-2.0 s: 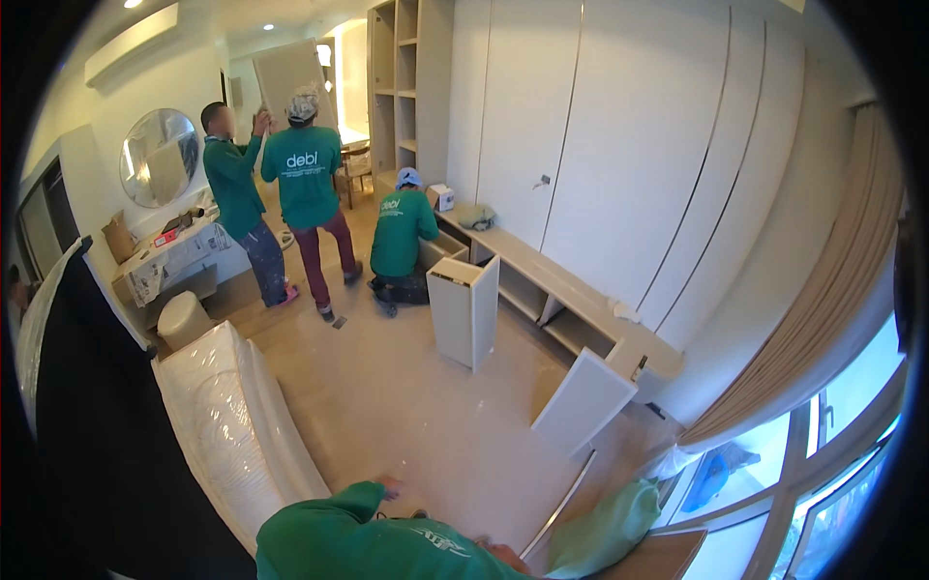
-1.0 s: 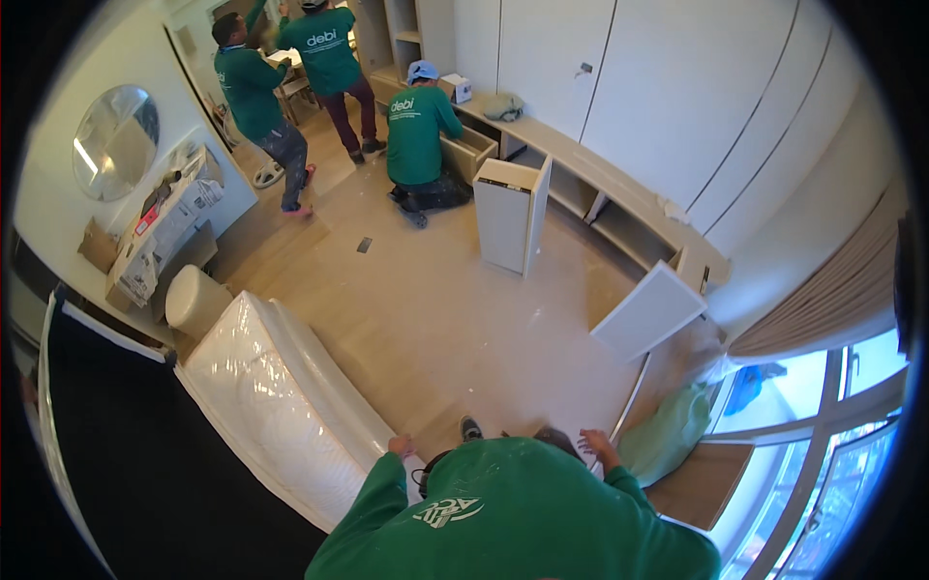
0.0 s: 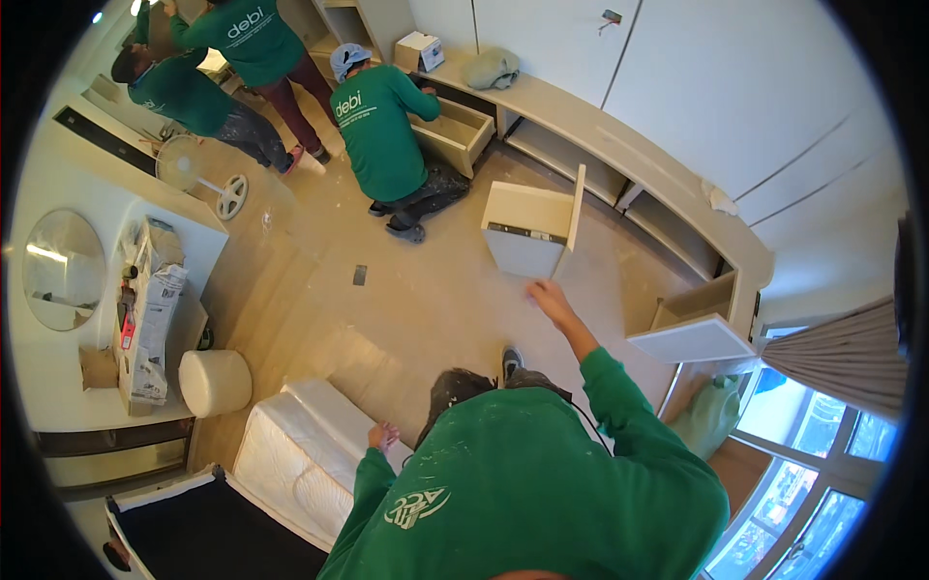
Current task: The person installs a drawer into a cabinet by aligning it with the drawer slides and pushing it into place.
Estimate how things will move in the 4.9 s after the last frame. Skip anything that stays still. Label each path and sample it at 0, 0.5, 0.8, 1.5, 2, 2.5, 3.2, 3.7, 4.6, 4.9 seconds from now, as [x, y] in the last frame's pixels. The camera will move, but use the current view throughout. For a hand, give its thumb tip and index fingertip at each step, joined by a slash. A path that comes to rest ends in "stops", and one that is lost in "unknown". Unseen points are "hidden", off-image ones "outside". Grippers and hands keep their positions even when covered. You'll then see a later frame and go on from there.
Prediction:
left hand: [382, 416]/[388, 419] [350, 243]/[355, 249] [420, 148]/[418, 150] [470, 171]/[471, 158] [473, 163]/[472, 153] [472, 164]/[469, 154] stops
right hand: [526, 284]/[524, 290] [483, 139]/[479, 146] [496, 151]/[492, 155] [499, 156]/[495, 161] [501, 151]/[497, 155] [503, 159]/[501, 158] [496, 158]/[495, 158] stops

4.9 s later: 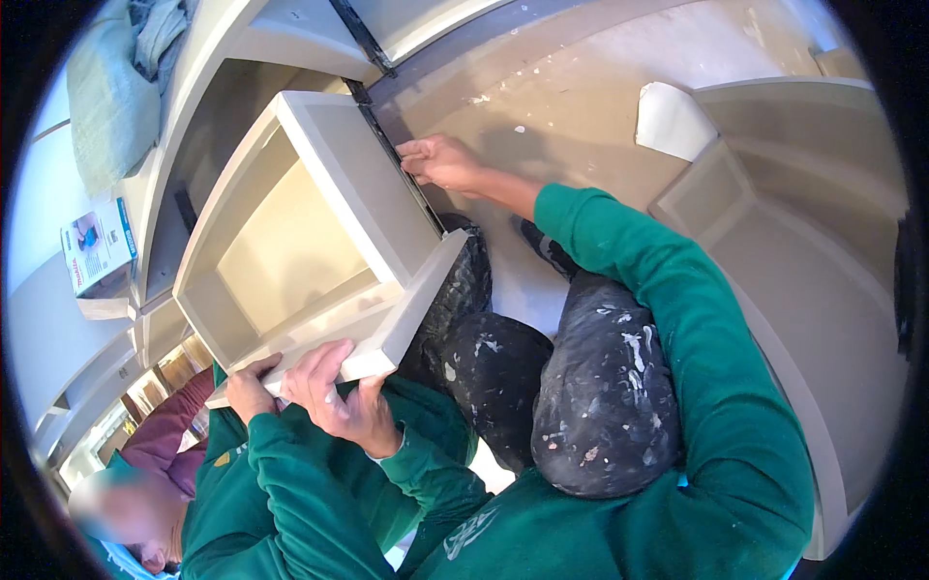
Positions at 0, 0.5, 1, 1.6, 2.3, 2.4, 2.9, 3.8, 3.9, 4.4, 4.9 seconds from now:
beige wooden drawer: [308, 246] [311, 248] [307, 247] [305, 240] [285, 217] [281, 225] [252, 225] [267, 267] [265, 261] [258, 281] [264, 260]
left hand: [396, 351]/[342, 345] [386, 352]/[343, 347] [397, 348]/[348, 344] [397, 339]/[347, 334] [368, 276]/[310, 270] [366, 278]/[310, 276] [387, 240]/[326, 235] [379, 290]/[329, 284] [380, 279]/[329, 274] [381, 310]/[325, 306] [363, 269]/[325, 281]
right hand: [397, 165]/[393, 153] [398, 162]/[402, 162] [394, 158]/[399, 160] [390, 150]/[392, 160] [393, 117]/[403, 125] [386, 124]/[400, 129] [405, 94]/[404, 110] [408, 118]/[401, 133] [409, 112]/[402, 127] [398, 132]/[392, 147] [410, 115]/[401, 127]

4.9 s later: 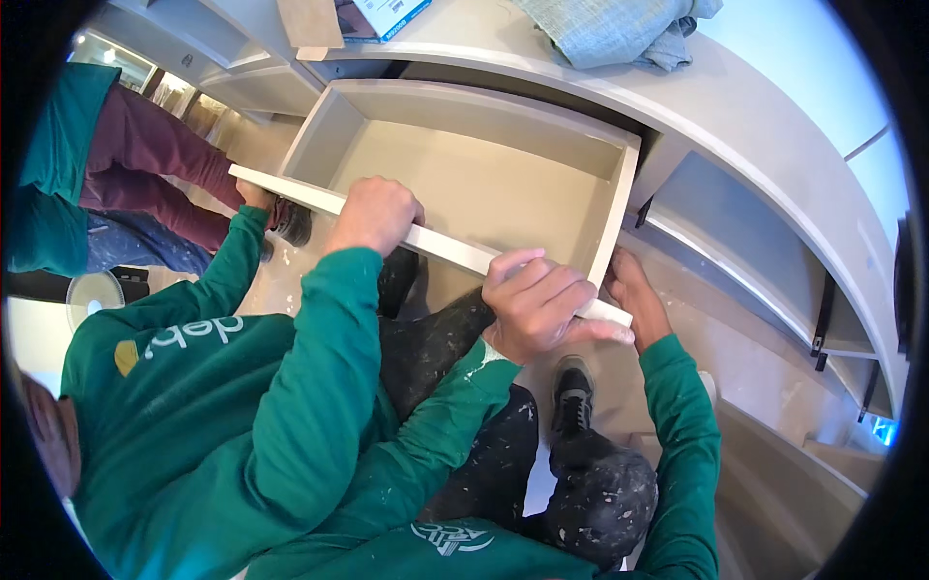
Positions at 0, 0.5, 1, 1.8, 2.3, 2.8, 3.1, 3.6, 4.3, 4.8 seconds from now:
beige wooden drawer: [457, 191] [461, 186] [466, 190] [455, 201] [456, 193] [488, 163] [517, 145] [506, 140] [461, 140] [471, 160]
left hand: [625, 323]/[582, 295] [560, 284]/[544, 294] [552, 287]/[538, 299] [556, 318]/[548, 326] [538, 306]/[532, 313] [610, 239]/[595, 251] [616, 185]/[614, 167] [637, 180]/[639, 154] [651, 172]/[644, 177] [615, 242]/[598, 247]
right hand: [603, 239]/[592, 238] [583, 236]/[571, 238] [582, 235]/[569, 238] [584, 252]/[574, 256] [583, 249]/[571, 251] [615, 218]/[607, 220] [631, 248]/[626, 246] [662, 195]/[678, 166] [670, 175]/[668, 159] [632, 245]/[632, 226]

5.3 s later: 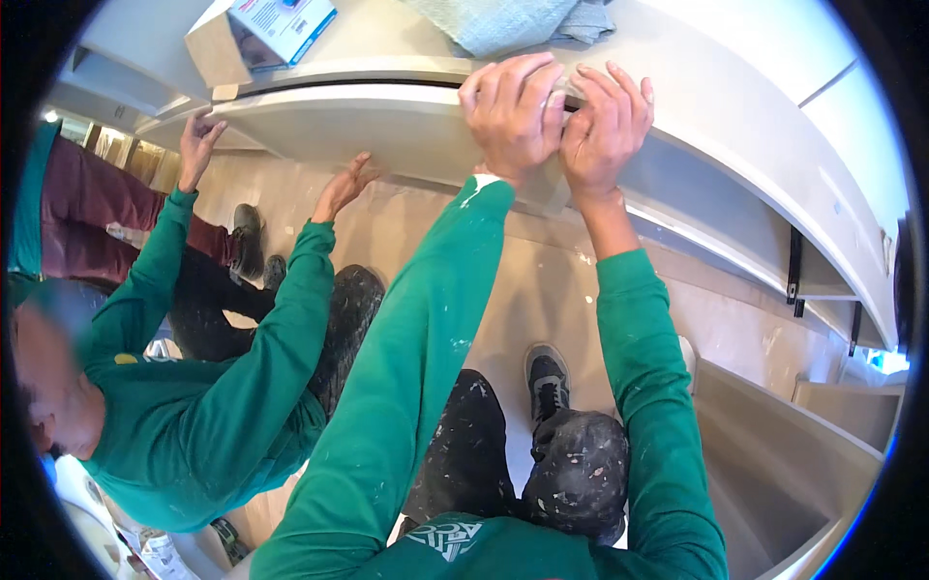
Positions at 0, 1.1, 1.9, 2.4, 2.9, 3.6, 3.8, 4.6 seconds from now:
beige wooden drawer: [385, 128] [352, 132] [458, 138] stops
beige wooden drawer: [769, 471] [769, 471] [769, 471] [769, 471] [772, 523] [751, 530] [755, 533] [803, 485]
left hand: [561, 87]/[558, 67] [490, 65]/[468, 55] [418, 55]/[407, 52] [765, 322]/[771, 287] [735, 579]/[778, 523] [712, 538]/[702, 512] [734, 530]/[703, 524] [833, 451]/[813, 459]
right hand: [583, 100]/[575, 77] [573, 69]/[575, 69] [572, 104]/[584, 97] outside unknown

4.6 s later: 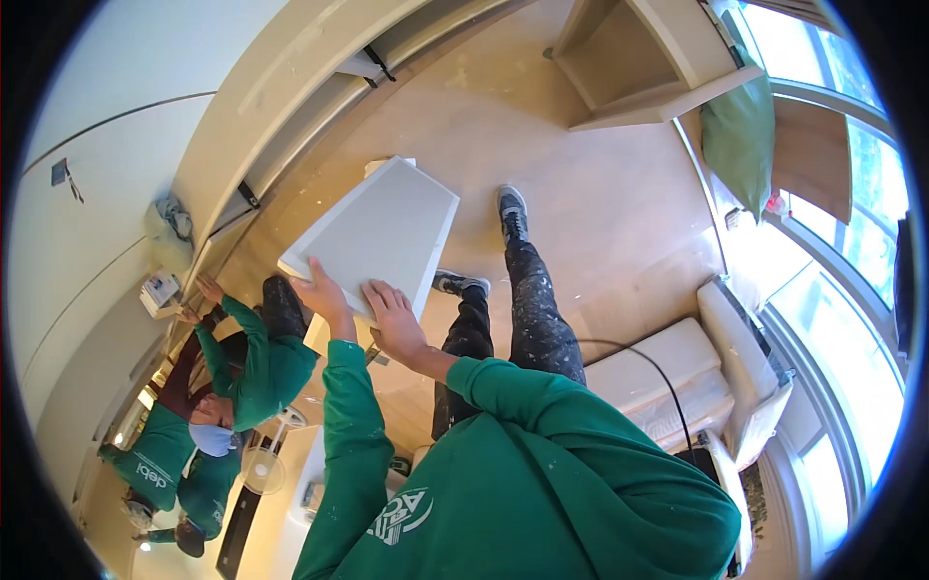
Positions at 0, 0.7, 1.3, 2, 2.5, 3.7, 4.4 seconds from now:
beige wooden drawer: [374, 254] [393, 306] [434, 310] [456, 326] [402, 305] [393, 317] [398, 256]
left hand: [310, 258]/[307, 268] [438, 343]/[423, 344] [480, 373]/[458, 369] [481, 395]/[457, 394] [467, 374]/[450, 365] [351, 401]/[346, 401] [286, 340]/[299, 328]
right hand: [376, 331]/[368, 286] [472, 371]/[468, 339] [516, 370]/[518, 353] [517, 395]/[526, 364] [456, 265]/[459, 242] [442, 231]/[455, 244] [490, 206]/[481, 223]

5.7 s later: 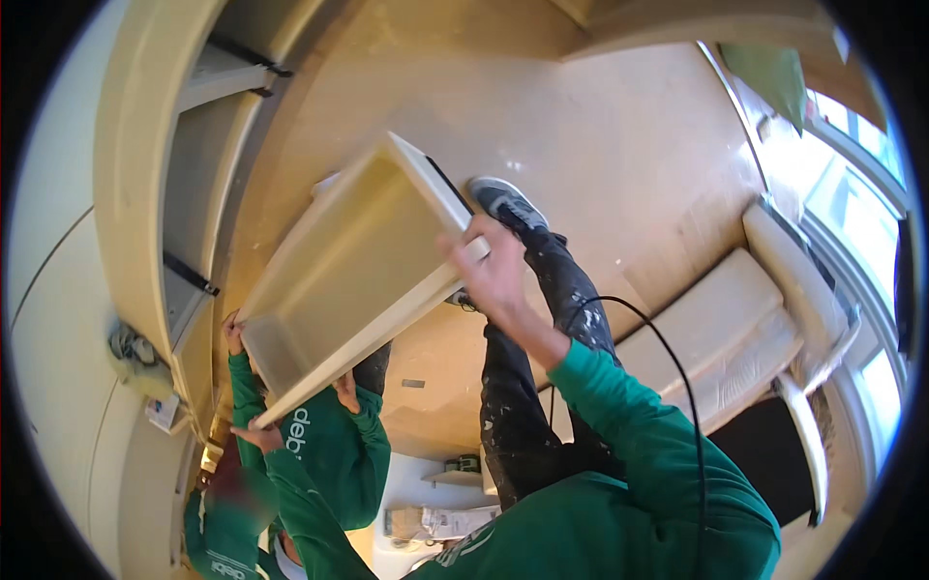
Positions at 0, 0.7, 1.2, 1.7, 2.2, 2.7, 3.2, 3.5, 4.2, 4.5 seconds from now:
beige wooden drawer: [360, 275] [371, 337] [334, 289] [325, 307] [332, 297] [328, 297] [336, 279] [333, 276] [332, 272] [344, 288]
left hand: [228, 429]/[250, 414] [218, 403]/[246, 397] [279, 441]/[292, 435] [262, 401]/[279, 389] [259, 393]/[276, 382] [275, 360]/[279, 384] [332, 268]/[372, 271] [379, 242]/[389, 260] [379, 250]/[387, 261] [378, 268]/[383, 283]
right hand: [441, 245]/[466, 248] outside [512, 108]/[525, 153] [444, 89]/[446, 96] [431, 92]/[435, 94] [408, 116]/[415, 117] [424, 122]/[429, 140] [430, 151]/[431, 161] outside [376, 170]/[375, 153]

